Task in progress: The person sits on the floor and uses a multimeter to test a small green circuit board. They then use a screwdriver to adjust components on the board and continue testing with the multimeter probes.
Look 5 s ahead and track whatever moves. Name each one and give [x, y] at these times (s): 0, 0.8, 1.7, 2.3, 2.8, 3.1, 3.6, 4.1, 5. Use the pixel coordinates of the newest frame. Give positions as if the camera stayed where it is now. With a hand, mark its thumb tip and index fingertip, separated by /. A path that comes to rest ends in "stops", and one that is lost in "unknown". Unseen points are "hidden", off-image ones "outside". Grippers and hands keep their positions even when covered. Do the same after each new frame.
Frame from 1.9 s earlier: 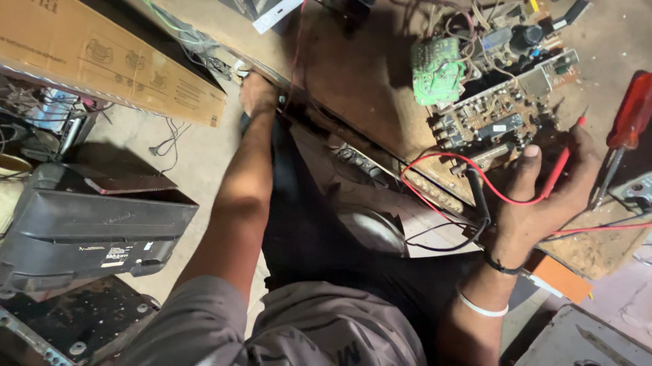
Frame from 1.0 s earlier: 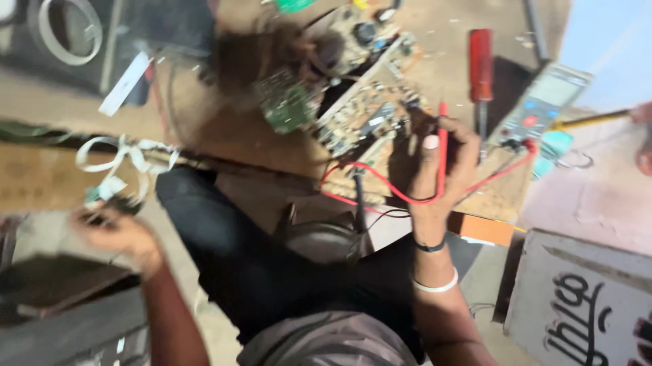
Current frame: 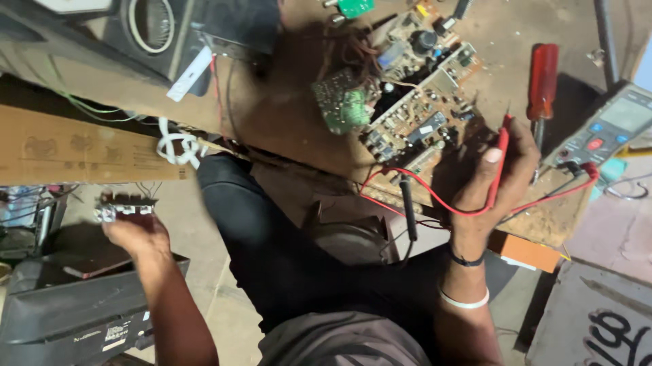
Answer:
small green circuit board with knobs and jacks: [126, 208] [460, 128] [470, 133] [463, 139] [454, 139] [459, 133] [457, 136] [463, 119] [470, 126]
red multimeter probe: [499, 161] [483, 164] [512, 162] [523, 164] [521, 164] [517, 161] [514, 164] [538, 169] [509, 164]
left hand: [102, 200]/[106, 188] [469, 115]/[481, 92] [469, 154]/[482, 98] [452, 174]/[492, 77] [453, 146]/[473, 104] [453, 134]/[450, 105] [459, 138]/[477, 100] [447, 127]/[471, 71] [458, 128]/[471, 97]
right hand: [493, 153]/[512, 126] [468, 144]/[482, 123] [478, 154]/[500, 149] [476, 161]/[513, 152] [471, 161]/[520, 144] [462, 154]/[501, 150] [467, 158]/[511, 141] [523, 176]/[531, 150] [481, 152]/[517, 138]

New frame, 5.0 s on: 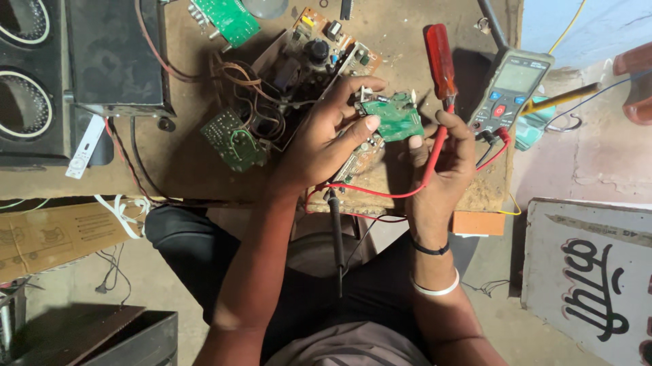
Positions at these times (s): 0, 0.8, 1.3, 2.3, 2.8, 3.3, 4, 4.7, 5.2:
small green circuit board with knobs and jacks: [392, 117] [383, 116] [387, 109] [388, 108] [386, 107] [380, 109] [380, 107] [379, 110] [373, 132]
red multimeter probe: [439, 142] [446, 133] [407, 164] [404, 164] [406, 168] [416, 169] [397, 168] [403, 166] [415, 167]
left hand: [379, 124]/[382, 90] [367, 123]/[373, 86] [374, 134]/[382, 85] [368, 129]/[387, 92] [368, 127]/[384, 90] [368, 124]/[376, 86] [367, 127]/[371, 90] [365, 130]/[369, 92] [384, 124]/[375, 108]
right hand: [411, 138]/[439, 116] [462, 170]/[466, 116] [390, 153]/[399, 137] [387, 150]/[390, 133] [386, 150]/[388, 134] [400, 149]/[406, 130] [375, 152]/[386, 137] [382, 149]/[391, 135] [401, 153]/[411, 136]

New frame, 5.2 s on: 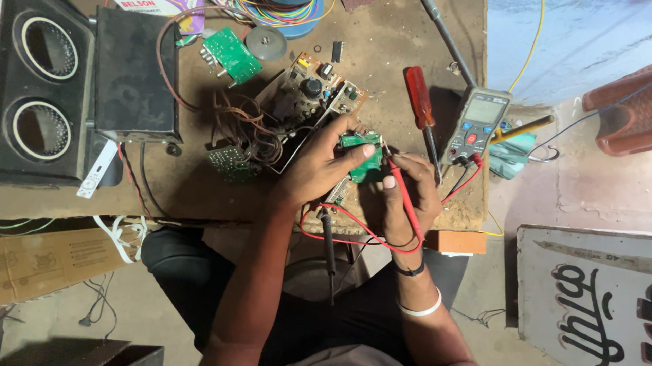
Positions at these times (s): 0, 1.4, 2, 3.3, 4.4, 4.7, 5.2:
red multimeter probe: [401, 189] [410, 171] hidden [384, 116] stops
black IC chip: [336, 51] [336, 51] hidden [391, 150] [387, 156] [383, 155] [380, 158]
left hand: [372, 151]/[364, 137] [364, 147]/[358, 133] [366, 140]/[363, 132] [357, 146]/[357, 125] [372, 157]/[362, 131] [363, 158]/[363, 136] [358, 161]/[361, 134]
right hand: [388, 177]/[397, 162] [396, 158]/[408, 137] [360, 59]/[364, 44] [379, 154]/[406, 140] [381, 166]/[394, 155] [375, 165]/[388, 154] [371, 168]/[385, 158]

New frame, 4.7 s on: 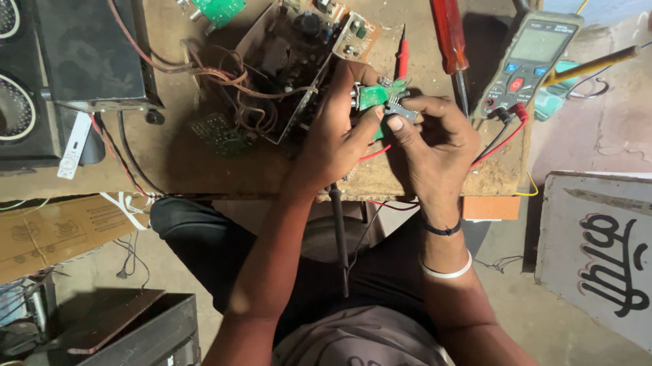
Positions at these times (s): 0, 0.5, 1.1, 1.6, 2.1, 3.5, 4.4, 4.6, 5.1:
small green circuit board with knobs and jacks: [375, 100] [378, 99] [384, 99] [385, 99] [388, 101] [388, 106] stops
black IC chip: [401, 111] [396, 114] [399, 117] [399, 118] [401, 118] [401, 123] stops
right hand: [391, 120]/[407, 106] [386, 124]/[403, 111] [390, 122]/[407, 114] [390, 123]/[408, 118] [391, 123]/[410, 117] [391, 129]/[412, 124] stops

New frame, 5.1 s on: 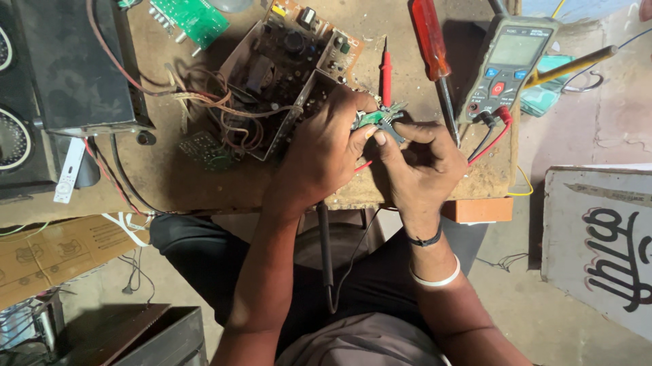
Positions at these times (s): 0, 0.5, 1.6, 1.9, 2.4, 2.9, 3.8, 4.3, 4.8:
left hand: [373, 129]/[371, 104] [373, 129]/[371, 104] [375, 129]/[371, 105] [368, 127]/[367, 100] [368, 128]/[368, 101] [368, 127]/[366, 100] [362, 126]/[364, 105] [361, 126]/[362, 101] [361, 122]/[360, 96]
right hand: [380, 134]/[401, 132] [381, 134]/[402, 132] [384, 134]/[406, 133] [380, 132]/[400, 128] [379, 133]/[395, 128] [379, 128]/[404, 119] [372, 139]/[389, 124] stops

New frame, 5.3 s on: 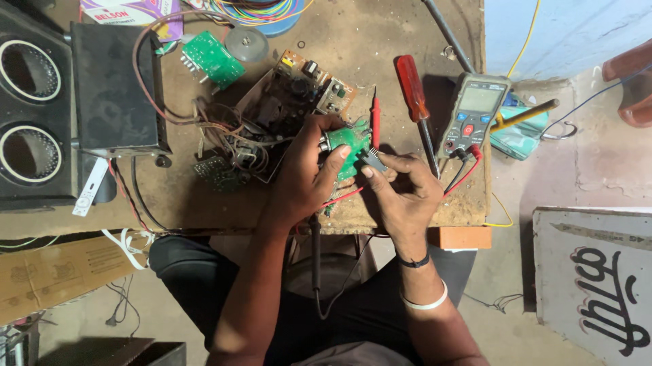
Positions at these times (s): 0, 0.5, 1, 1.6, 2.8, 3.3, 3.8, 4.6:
small green circuit board with knobs and jacks: [348, 147] [352, 145] [347, 154] [349, 152] [362, 154] stops
black IC chip: [373, 161] [380, 160] [386, 159] [393, 156] [380, 167] [378, 169] [378, 168] [384, 167]
left hand: [345, 148]/[342, 126] [359, 160]/[345, 133] [348, 150]/[339, 138] [352, 153]/[343, 128] [360, 163]/[362, 133] [358, 165]/[360, 134] [357, 164]/[361, 136] [365, 163]/[364, 145]
right hand: [366, 170]/[382, 156] [371, 169]/[387, 155] [378, 167]/[396, 158] [383, 163]/[401, 153] [371, 170]/[385, 162] [369, 171]/[383, 162] [369, 172]/[384, 162] [375, 169]/[392, 163]

